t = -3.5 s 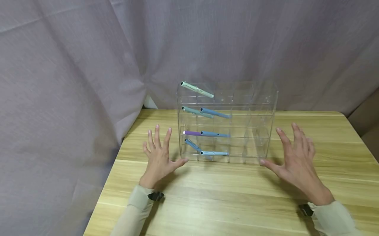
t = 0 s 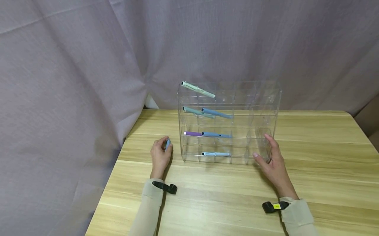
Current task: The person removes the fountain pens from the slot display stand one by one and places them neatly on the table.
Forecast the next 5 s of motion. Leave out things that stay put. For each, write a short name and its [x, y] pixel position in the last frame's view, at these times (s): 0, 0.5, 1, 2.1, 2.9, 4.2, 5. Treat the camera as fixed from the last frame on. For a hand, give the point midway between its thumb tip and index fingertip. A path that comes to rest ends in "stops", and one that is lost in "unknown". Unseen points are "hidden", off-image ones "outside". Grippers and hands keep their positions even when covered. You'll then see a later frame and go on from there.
pale blue fountain pen: [216, 154] [216, 154] [216, 154] [216, 154] [201, 153] [165, 152] [162, 150]
left hand: [177, 140] [179, 139] [190, 144] [214, 154] [198, 147] [170, 141] [168, 144]

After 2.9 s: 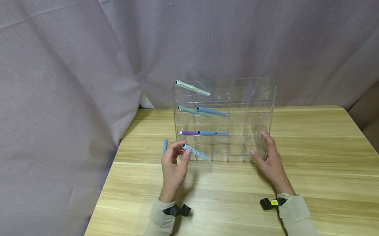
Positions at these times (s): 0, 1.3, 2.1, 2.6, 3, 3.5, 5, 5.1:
pale blue fountain pen: [197, 153] [161, 153] [158, 150] [160, 147] [162, 145] [165, 150] stops
left hand: [194, 146] [166, 141] [165, 144] [166, 143] [166, 143] [172, 137] [213, 133] [213, 133]

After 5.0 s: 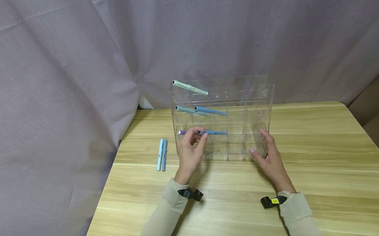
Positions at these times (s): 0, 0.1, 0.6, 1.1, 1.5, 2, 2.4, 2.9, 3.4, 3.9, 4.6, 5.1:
blue fountain pen: [213, 132] [213, 132] [203, 134] [198, 151] [191, 154] [177, 142] [158, 143] [150, 143] [150, 145] [153, 144] [156, 153] [156, 153]
left hand: [212, 132] [212, 132] [196, 129] [195, 130] [199, 133] [184, 137] [165, 136] [158, 142] [158, 144] [161, 144] [162, 143] [176, 136]

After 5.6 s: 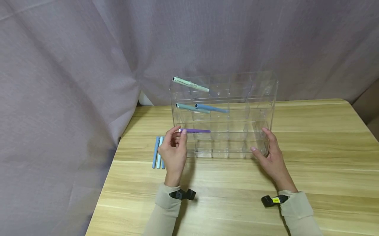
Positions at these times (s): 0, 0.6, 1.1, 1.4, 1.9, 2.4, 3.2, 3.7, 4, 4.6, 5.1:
purple fountain pen: [194, 130] [196, 130] [198, 129] [195, 128] [184, 134] [170, 143] [148, 141] [149, 141] [150, 142] [153, 143] [153, 146]
left hand: [190, 129] [196, 125] [201, 125] [197, 123] [186, 128] [175, 129] [155, 138] [156, 140] [157, 140] [160, 142] [163, 131]

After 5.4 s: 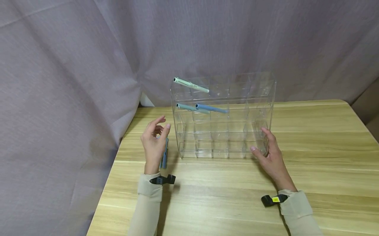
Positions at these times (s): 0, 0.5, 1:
left hand: [173, 120] [186, 107] [194, 104]

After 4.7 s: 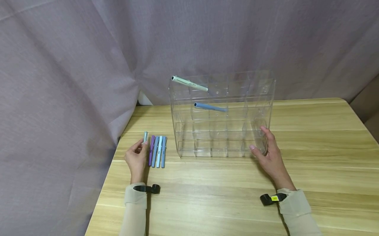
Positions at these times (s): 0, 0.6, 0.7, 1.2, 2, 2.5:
left hand: [152, 140] [154, 142] [154, 142] [154, 141] [172, 113] [190, 106]

